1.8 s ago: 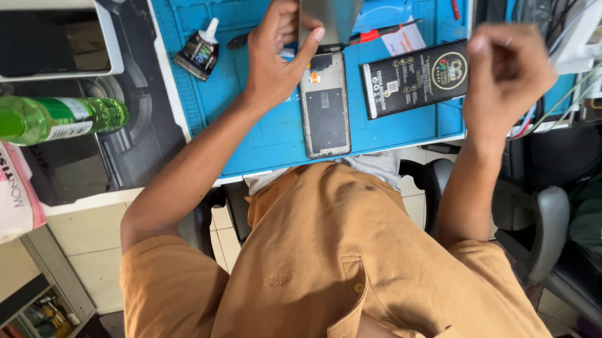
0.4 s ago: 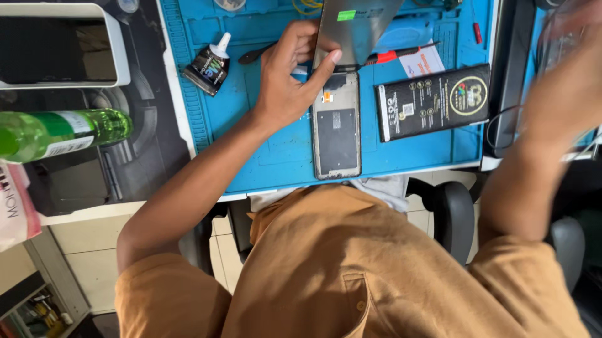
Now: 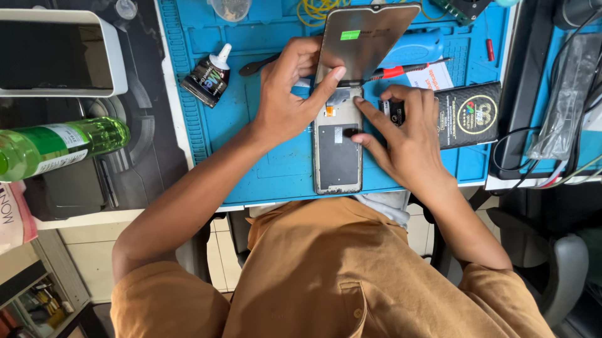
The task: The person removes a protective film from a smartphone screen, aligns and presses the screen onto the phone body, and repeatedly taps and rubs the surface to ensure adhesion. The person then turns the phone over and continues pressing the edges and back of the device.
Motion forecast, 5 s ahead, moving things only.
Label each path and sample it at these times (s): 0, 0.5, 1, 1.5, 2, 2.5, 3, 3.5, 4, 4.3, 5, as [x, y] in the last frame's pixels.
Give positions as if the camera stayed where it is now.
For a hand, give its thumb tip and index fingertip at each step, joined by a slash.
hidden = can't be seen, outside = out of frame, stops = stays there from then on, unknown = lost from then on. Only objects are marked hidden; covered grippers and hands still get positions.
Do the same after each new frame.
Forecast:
smartphone screen panel: [363, 43] [359, 42] [375, 106] [376, 150] [355, 155] [331, 152] [335, 151] [338, 168] [346, 162] [364, 152] [391, 158]
smartphone body with blue frame: [338, 140] [338, 140] [338, 140] [338, 140] [338, 140] [318, 135] [321, 133] [311, 141] [317, 134] [333, 131] [348, 124]
left hand: [339, 74]/[328, 50] [336, 74]/[326, 50] [344, 110]/[341, 100] [339, 141]/[334, 141] [316, 167]/[293, 124] [346, 186]/[277, 141] [341, 186]/[291, 148] [326, 202]/[298, 155] [315, 163]/[312, 130] [330, 161]/[325, 123] [348, 189]/[328, 100]
right hand: [354, 141]/[359, 105] [386, 116]/[394, 97] [402, 74]/[394, 75] [327, 155]/[393, 162] [327, 167]/[384, 172] [301, 172]/[355, 154] [295, 173]/[335, 140] [320, 192]/[355, 141] [339, 197]/[379, 142] [352, 201]/[405, 138] [372, 215]/[410, 151]

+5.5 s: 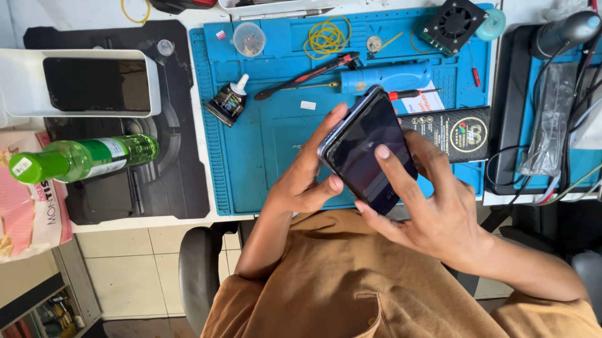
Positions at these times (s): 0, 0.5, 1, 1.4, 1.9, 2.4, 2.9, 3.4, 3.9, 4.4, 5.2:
smartphone body with blue frame: [363, 145] [357, 136] [352, 134] [353, 133] [355, 134] [356, 134] [358, 133] stops
left hand: [344, 177]/[340, 109] [348, 179]/[343, 106] [344, 177]/[344, 106] [341, 175]/[342, 106] [342, 174]/[345, 106] [345, 175]/[347, 110] [344, 176]/[347, 109] [346, 177]/[348, 111] stops
right hand: [361, 200]/[382, 146] [360, 193]/[377, 143] [359, 192]/[374, 141] [359, 192]/[373, 143] [360, 189]/[377, 137] [361, 189]/[376, 136] [359, 187]/[375, 133] [359, 187]/[376, 132] [362, 189]/[375, 134] [363, 192]/[372, 136] [364, 192]/[369, 138]

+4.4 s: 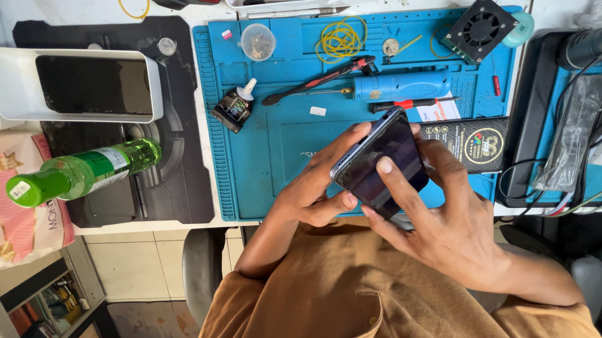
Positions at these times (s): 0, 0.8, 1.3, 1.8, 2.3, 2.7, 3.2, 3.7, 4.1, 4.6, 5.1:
smartphone screen panel: [382, 165] [384, 164] [383, 165] [384, 166] [382, 168] [373, 182] [370, 181] [371, 180] [369, 178] [379, 161] [389, 155]
smartphone body with blue frame: [375, 161] [376, 160] [376, 160] [376, 162] [374, 163] [368, 176] [367, 176] [366, 175] [365, 173] [377, 158] [388, 152]
left hand: [360, 195]/[363, 126] [362, 193]/[366, 124] [363, 194]/[367, 126] [364, 198]/[369, 130] [363, 204]/[367, 135] [343, 223]/[361, 151] [341, 220]/[358, 149] [341, 221]/[355, 150] [339, 220]/[355, 147] [350, 191]/[369, 134] [356, 158]/[360, 130]
right hand: [371, 209]/[386, 158] [372, 209]/[382, 159] [370, 208]/[380, 158] [370, 210]/[380, 161] [370, 211]/[376, 162] [363, 216]/[366, 179] [364, 215]/[362, 178] [364, 213]/[361, 178] [359, 215]/[361, 176] [359, 201]/[370, 151] [353, 204]/[387, 139]

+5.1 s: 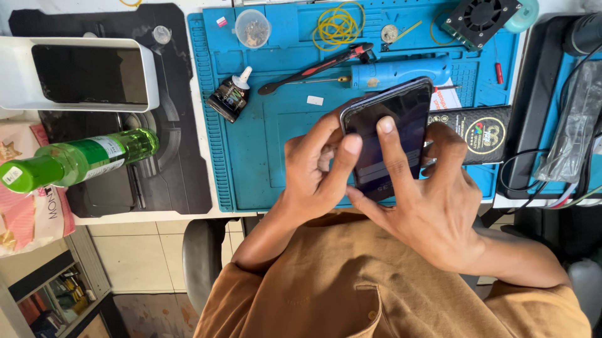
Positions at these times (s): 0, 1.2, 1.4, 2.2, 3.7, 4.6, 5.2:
smartphone screen panel: [388, 137] [391, 174] [389, 178] [369, 166] [390, 149] [381, 136] [383, 131]
smartphone body with blue frame: [387, 134] [391, 171] [389, 176] [369, 166] [391, 145] [383, 131] [385, 127]
left hand: [355, 140]/[358, 112] [377, 149]/[374, 132] [374, 143]/[374, 133] [358, 99]/[377, 98] [371, 136]/[379, 115] [383, 126]/[377, 107] [375, 111]/[377, 96]
right hand: [352, 190]/[385, 119] [414, 151]/[419, 131] [417, 147]/[417, 128] [422, 120]/[420, 97] [430, 132]/[438, 112] [403, 127]/[426, 114] [419, 112]/[430, 103]

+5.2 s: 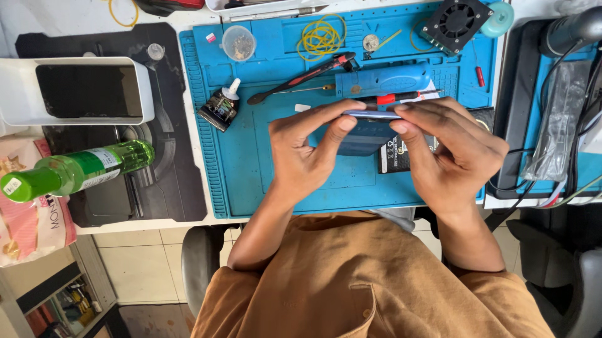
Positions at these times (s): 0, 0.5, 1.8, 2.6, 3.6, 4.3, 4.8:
smartphone screen panel: [363, 134] [365, 130] [347, 67] [358, 72] [354, 82] [366, 86] [376, 96]
smartphone body with blue frame: [365, 131] [367, 127] [347, 67] [358, 72] [354, 82] [366, 86] [376, 96]
left hand: [354, 116]/[356, 102] [344, 112]/[352, 94] [375, 143]/[320, 81] [358, 160]/[316, 73] [338, 171]/[318, 84] [331, 152]/[306, 73] [344, 153]/[314, 77]
right hand: [395, 115]/[404, 106] [404, 106]/[408, 92] [403, 141]/[415, 106] [401, 156]/[418, 121] [372, 194]/[426, 101] [370, 193]/[434, 88] [390, 157]/[421, 94]

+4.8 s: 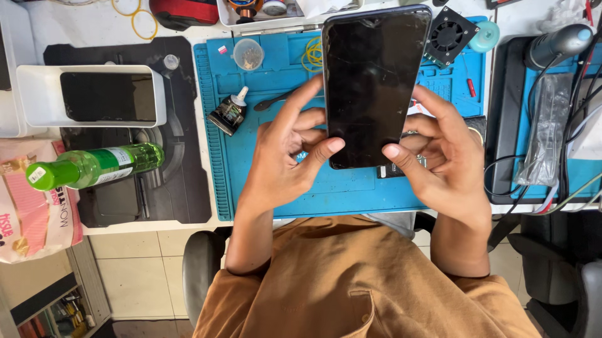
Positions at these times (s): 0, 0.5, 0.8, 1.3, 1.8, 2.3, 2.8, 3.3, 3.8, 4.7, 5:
smartphone screen panel: [372, 89] [350, 113] [345, 113] [347, 115] [343, 115] [340, 110] [341, 116] [340, 126] [344, 130] [344, 117] [345, 112]
smartphone body with blue frame: [372, 89] [350, 113] [345, 113] [347, 113] [343, 113] [340, 108] [341, 113] [340, 121] [344, 125] [344, 115] [345, 112]
left hand: [344, 140]/[317, 71] [326, 146]/[314, 61] [325, 139]/[320, 62] [328, 112]/[325, 72] [324, 86]/[321, 70] [324, 134]/[315, 62] [325, 98]/[318, 76] [336, 96]/[321, 90] [337, 101]/[325, 90] [323, 140]/[325, 62] [322, 154]/[322, 57]
right hand: [387, 148]/[411, 88] [366, 150]/[397, 51] [363, 141]/[379, 65] [373, 105]/[380, 68] [376, 79]/[377, 67] [359, 118]/[365, 54] [363, 104]/[373, 66] [360, 94]/[384, 87] [365, 101]/[391, 90] [363, 134]/[367, 59] [365, 142]/[368, 55]

